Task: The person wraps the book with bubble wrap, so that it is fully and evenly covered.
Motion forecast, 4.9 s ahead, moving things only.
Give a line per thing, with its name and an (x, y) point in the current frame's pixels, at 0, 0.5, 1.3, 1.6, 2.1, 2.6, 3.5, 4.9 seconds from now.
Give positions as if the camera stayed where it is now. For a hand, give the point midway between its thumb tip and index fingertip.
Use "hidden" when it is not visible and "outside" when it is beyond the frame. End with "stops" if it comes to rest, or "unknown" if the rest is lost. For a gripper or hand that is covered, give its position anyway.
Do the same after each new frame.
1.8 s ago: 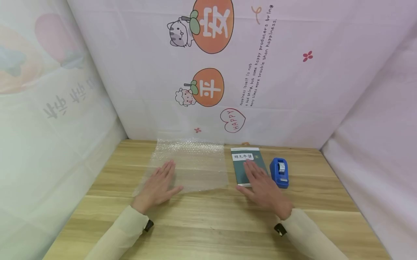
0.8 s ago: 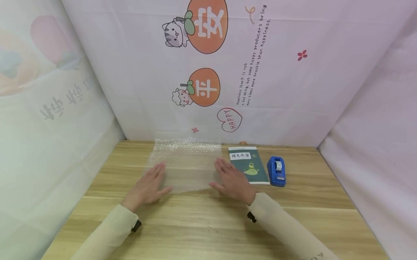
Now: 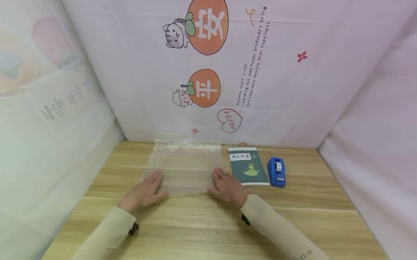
left hand: (169, 183) (171, 186) (174, 190) (172, 186) (167, 186) (170, 189) (179, 191) (171, 184)

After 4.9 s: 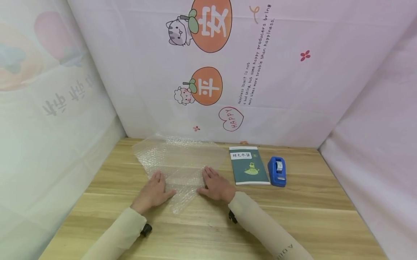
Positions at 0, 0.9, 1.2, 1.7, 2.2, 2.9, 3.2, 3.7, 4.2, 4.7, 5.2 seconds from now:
left hand: (172, 182) (188, 170) (199, 164) (215, 157) (228, 156) (236, 158) (236, 159) (236, 162) (237, 163) (243, 164) (243, 163)
right hand: (204, 179) (219, 168) (231, 163) (251, 159) (259, 160) (263, 165) (265, 164) (264, 166) stops

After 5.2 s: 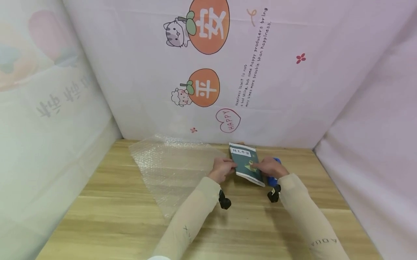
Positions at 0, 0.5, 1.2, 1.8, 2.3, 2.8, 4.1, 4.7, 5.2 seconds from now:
green book: (246, 164) (245, 162) (244, 156) (234, 150) (217, 148) (198, 150) (178, 163) stops
left hand: (240, 164) (237, 161) (233, 158) (223, 153) (206, 152) (187, 155) (167, 168) stops
right hand: (261, 168) (260, 169) (261, 165) (251, 156) (233, 155) (215, 156) (194, 169) stops

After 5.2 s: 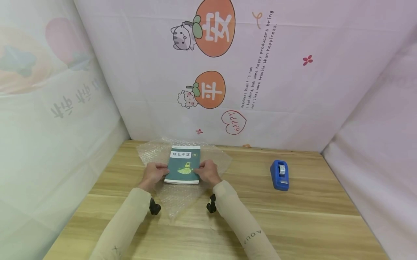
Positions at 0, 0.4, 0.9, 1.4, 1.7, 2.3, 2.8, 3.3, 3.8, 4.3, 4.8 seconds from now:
clear bubble wrap sheet: (182, 172) (182, 172) (182, 172) (182, 172) (182, 172) (182, 172) (187, 174) (194, 174) (203, 176) (210, 176) (215, 177)
green book: (184, 165) (183, 165) (183, 165) (183, 165) (183, 165) (183, 165) (187, 166) (194, 167) (204, 168) (211, 169) (215, 169)
left hand: (172, 169) (171, 169) (170, 166) (171, 172) (170, 176) (172, 181) (177, 182) (184, 184) (194, 184) (201, 185) (206, 185)
right hand: (199, 171) (202, 170) (203, 169) (204, 171) (206, 174) (212, 178) (217, 180) (224, 182) (234, 184) (242, 185) unknown

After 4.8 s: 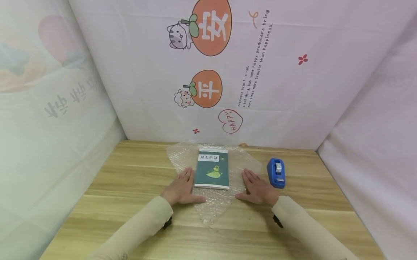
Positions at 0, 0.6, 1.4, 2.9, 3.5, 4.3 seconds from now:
clear bubble wrap sheet: (212, 176) (213, 176) (212, 176) (209, 176) (205, 175) (204, 175)

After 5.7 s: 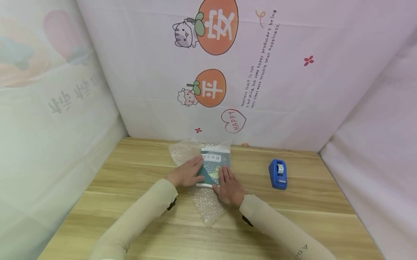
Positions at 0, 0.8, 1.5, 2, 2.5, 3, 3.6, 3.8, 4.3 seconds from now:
left hand: (207, 168) (211, 172) (210, 173) (211, 173) (202, 155) (177, 143) (168, 149) (170, 150) (178, 153)
right hand: (220, 176) (222, 175) (227, 181) stops

